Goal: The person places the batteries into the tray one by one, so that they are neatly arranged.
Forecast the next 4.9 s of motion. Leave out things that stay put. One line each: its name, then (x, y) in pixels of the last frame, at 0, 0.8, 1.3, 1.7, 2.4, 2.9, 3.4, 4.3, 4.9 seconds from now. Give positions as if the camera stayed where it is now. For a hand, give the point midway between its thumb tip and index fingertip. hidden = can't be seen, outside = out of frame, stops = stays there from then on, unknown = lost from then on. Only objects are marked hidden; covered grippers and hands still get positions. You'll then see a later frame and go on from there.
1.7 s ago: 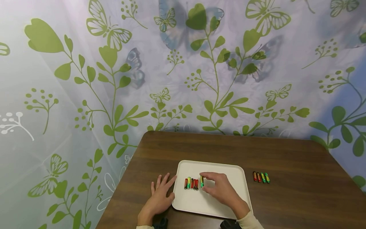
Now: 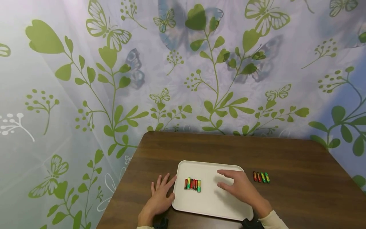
green and yellow battery: (267, 177) (267, 177) (267, 177) (267, 177) (266, 177) (250, 176) (233, 174) (205, 181) (200, 184)
right hand: (221, 179) (257, 182) (269, 182) (269, 179) (267, 178) (252, 177) (234, 176) (206, 183) (202, 186)

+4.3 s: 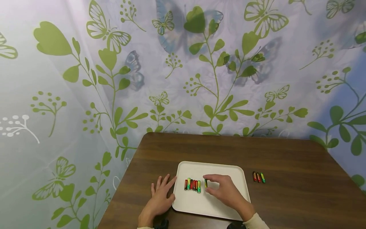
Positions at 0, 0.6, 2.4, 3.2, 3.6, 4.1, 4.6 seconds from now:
green and yellow battery: (206, 183) (202, 186) (204, 190) stops
right hand: (208, 184) (203, 187) (254, 182) (271, 184) (266, 181) stops

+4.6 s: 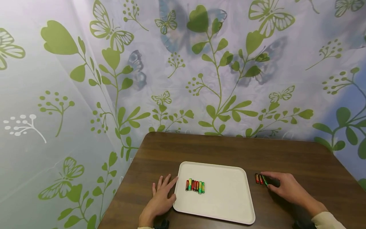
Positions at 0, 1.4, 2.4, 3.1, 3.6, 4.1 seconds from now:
green and yellow battery: (265, 181) (250, 182) (217, 187) (206, 189) stops
right hand: (267, 182) (253, 183) (218, 188) (207, 190) (208, 190) (216, 191)

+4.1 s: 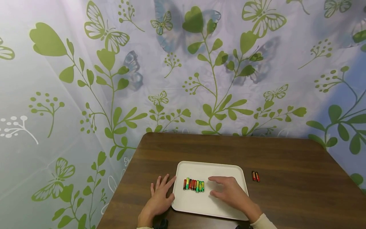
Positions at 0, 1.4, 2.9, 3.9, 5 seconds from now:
red and black battery: (257, 176) (257, 176) (248, 176) (213, 183) (207, 188)
right hand: (213, 187) (263, 179) (249, 176) (214, 185) (208, 190)

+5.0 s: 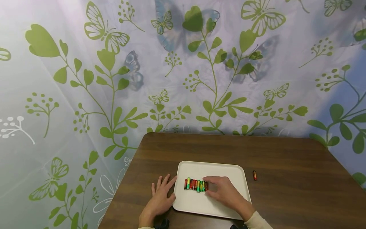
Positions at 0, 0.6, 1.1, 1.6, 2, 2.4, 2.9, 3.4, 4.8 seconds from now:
red and black battery: (254, 175) (254, 175) (254, 175) (254, 175) (254, 175) (252, 173) (252, 172) (241, 171) (207, 182)
right hand: (207, 187) (218, 183) (231, 176) (245, 173) (251, 172) (251, 172) (251, 172) (240, 171) (206, 182)

